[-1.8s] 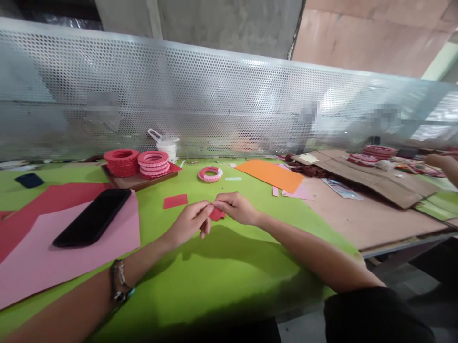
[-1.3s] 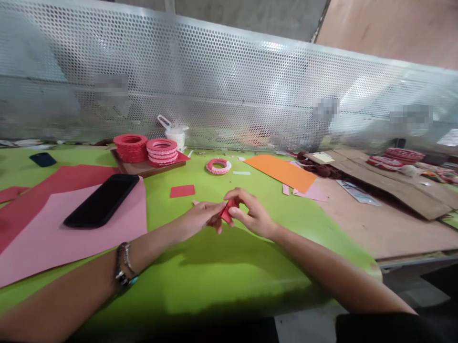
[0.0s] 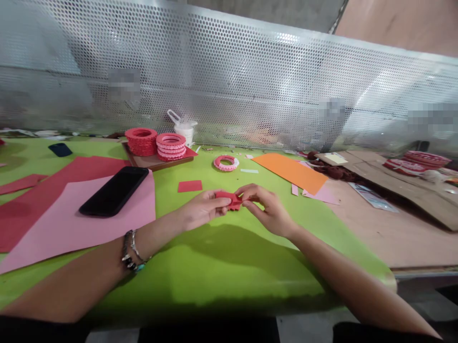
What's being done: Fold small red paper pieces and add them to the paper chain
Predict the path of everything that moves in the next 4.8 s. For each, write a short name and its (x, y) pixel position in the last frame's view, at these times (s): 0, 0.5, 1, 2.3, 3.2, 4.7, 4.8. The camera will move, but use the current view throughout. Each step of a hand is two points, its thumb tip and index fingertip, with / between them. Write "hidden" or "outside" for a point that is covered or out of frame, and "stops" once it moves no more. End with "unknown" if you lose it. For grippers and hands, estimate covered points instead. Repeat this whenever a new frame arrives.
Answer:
small folded red paper piece: (229, 199) (230, 201) (231, 202) (238, 203) (231, 206) (229, 210) (231, 207)
left hand: (235, 204)/(232, 201) (236, 207)/(236, 208) (239, 208)/(237, 210) (237, 205)/(235, 212) (234, 199)/(230, 210) (233, 198)/(231, 211) (233, 197)/(234, 215)
right hand: (244, 202)/(241, 205) (240, 198)/(244, 203) (239, 199)/(244, 204) (244, 197)/(245, 197) (242, 213)/(234, 219) (236, 212)/(233, 212) (239, 204)/(238, 209)

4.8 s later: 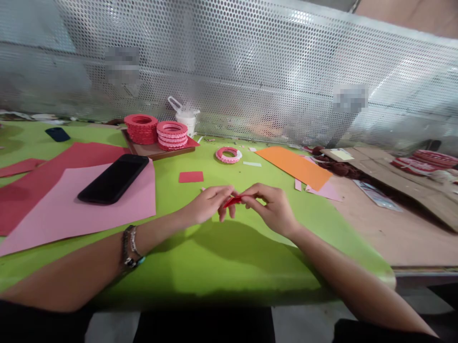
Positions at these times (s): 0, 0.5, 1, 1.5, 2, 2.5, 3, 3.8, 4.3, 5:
left hand: (235, 190)/(236, 208) (240, 197)/(238, 210) (239, 198)/(237, 211) (237, 198)/(233, 211) (232, 187)/(230, 205) (240, 202)/(231, 212) (234, 195)/(233, 205) (237, 202)/(230, 211) (238, 201)/(233, 213) (239, 198)/(238, 207)
right hand: (241, 198)/(240, 203) (246, 190)/(243, 202) (245, 195)/(241, 198) (241, 196)/(243, 199) (243, 201)/(237, 203) (240, 206)/(236, 200) (243, 195)/(246, 194) (239, 207)/(241, 205) (244, 211)/(238, 211) (241, 198)/(242, 198)

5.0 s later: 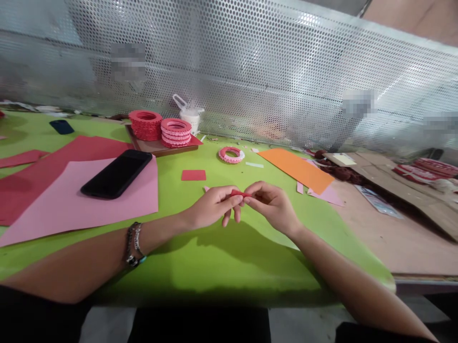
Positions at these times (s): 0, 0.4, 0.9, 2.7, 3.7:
small folded red paper piece: (240, 194) (239, 196) (241, 201) (246, 202) (248, 200)
left hand: (243, 198)/(241, 207) (243, 195)/(241, 212) (244, 209)/(243, 217) unknown
right hand: (245, 199)/(246, 198) (243, 204)/(241, 206) (244, 204)/(238, 196) (244, 204)/(239, 208) (246, 200)/(242, 202)

